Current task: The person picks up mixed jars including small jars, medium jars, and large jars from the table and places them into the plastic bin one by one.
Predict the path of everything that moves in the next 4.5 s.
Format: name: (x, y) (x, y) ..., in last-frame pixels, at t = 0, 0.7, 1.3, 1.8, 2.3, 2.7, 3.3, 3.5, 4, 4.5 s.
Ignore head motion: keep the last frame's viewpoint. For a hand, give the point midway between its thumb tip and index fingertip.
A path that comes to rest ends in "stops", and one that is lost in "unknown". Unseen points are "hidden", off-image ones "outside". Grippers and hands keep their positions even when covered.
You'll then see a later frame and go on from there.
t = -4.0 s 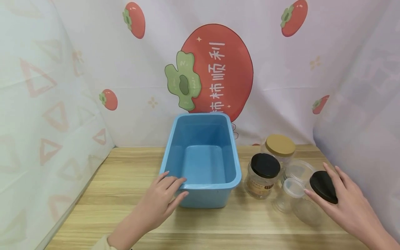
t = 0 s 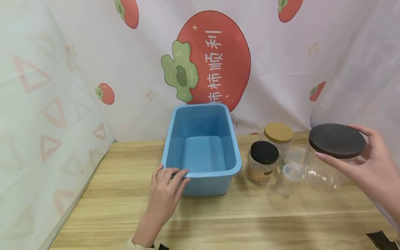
large clear jar with black lid: (330, 159) (311, 147) (296, 142) (291, 137) (277, 132) (271, 128) (258, 124) (254, 123) (242, 121) (229, 123)
right hand: (336, 142) (314, 125) (298, 117) (288, 112) (273, 106) (266, 103) (253, 99) (249, 98) (235, 95) (223, 99)

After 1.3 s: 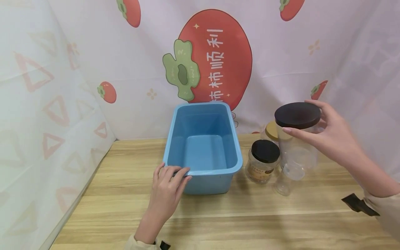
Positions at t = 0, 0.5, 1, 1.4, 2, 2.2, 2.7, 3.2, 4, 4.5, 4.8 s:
large clear jar with black lid: (298, 140) (292, 136) (278, 130) (272, 126) (260, 122) (255, 121) (243, 118) (231, 120) (219, 127) (213, 133) (213, 137)
right hand: (299, 116) (289, 111) (275, 105) (267, 102) (254, 97) (251, 97) (237, 94) (224, 97) (212, 105) (204, 111) (203, 114)

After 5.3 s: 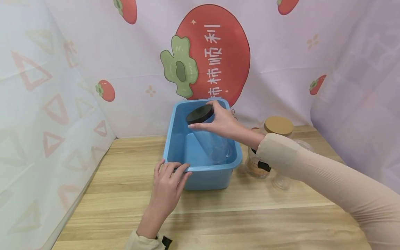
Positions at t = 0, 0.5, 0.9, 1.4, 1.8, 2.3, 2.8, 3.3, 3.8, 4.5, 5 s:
large clear jar with black lid: (211, 135) (203, 151) stops
right hand: (201, 114) (198, 105) (207, 111) (221, 118) (233, 119) (251, 124) (261, 130) (273, 135) (280, 141) (286, 147) (292, 151)

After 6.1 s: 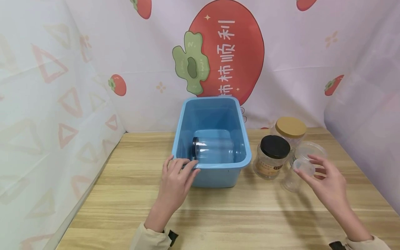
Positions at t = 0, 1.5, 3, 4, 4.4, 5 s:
small clear jar with translucent lid: (298, 175) (294, 174) (298, 171) (297, 166) (294, 161) (289, 154)
right hand: (304, 164) (298, 165) (296, 159) (288, 154) (285, 150) (279, 144)

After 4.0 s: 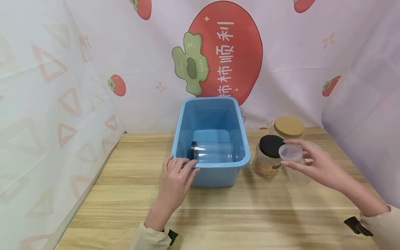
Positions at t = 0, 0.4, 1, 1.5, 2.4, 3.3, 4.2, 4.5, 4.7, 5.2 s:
small clear jar with translucent lid: (295, 165) (292, 159) (287, 153) (285, 148) (275, 138) (266, 130) (252, 125) (248, 125) (244, 125) (234, 127)
right hand: (286, 153) (284, 149) (277, 144) (273, 138) (262, 129) (251, 122) (235, 117) (231, 118) (227, 118) (218, 119)

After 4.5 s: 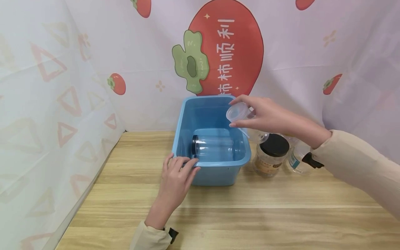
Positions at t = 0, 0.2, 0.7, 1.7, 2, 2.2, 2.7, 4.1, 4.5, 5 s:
small clear jar with translucent lid: (249, 124) (245, 124) (235, 126) (223, 133) (222, 134) (220, 139) (216, 158) stops
right hand: (231, 116) (228, 117) (218, 118) (208, 126) (206, 128) (207, 128) (218, 124) (256, 128) (265, 131) (278, 134)

